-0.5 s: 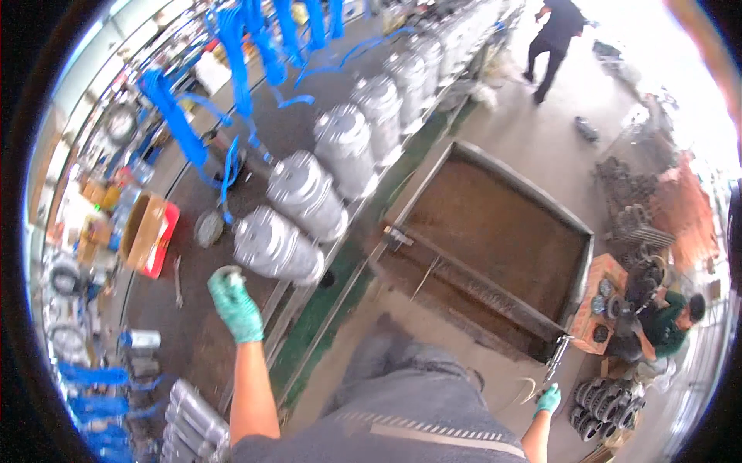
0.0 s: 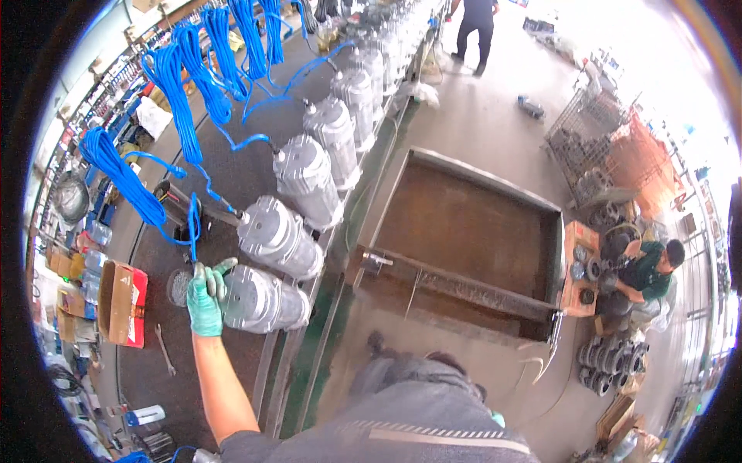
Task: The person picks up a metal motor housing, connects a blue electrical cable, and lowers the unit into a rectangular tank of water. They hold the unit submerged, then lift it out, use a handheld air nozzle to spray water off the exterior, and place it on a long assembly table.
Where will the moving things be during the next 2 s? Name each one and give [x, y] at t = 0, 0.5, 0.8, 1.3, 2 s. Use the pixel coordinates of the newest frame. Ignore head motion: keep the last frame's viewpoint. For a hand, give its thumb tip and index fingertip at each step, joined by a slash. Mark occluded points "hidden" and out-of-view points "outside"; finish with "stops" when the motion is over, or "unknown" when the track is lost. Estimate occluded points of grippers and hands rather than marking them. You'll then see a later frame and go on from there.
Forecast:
silver metal motor housing: [264, 301] [376, 334] [431, 302] [438, 289] [458, 281]
left hand: [197, 262]/[212, 289] [273, 316]/[304, 349] [365, 265]/[379, 299] [383, 241]/[394, 274] [163, 214]/[153, 221]
right hand: [483, 410]/[483, 417] [471, 323]/[467, 320] [478, 301]/[468, 305] [484, 292]/[479, 296] [490, 290]/[481, 298]

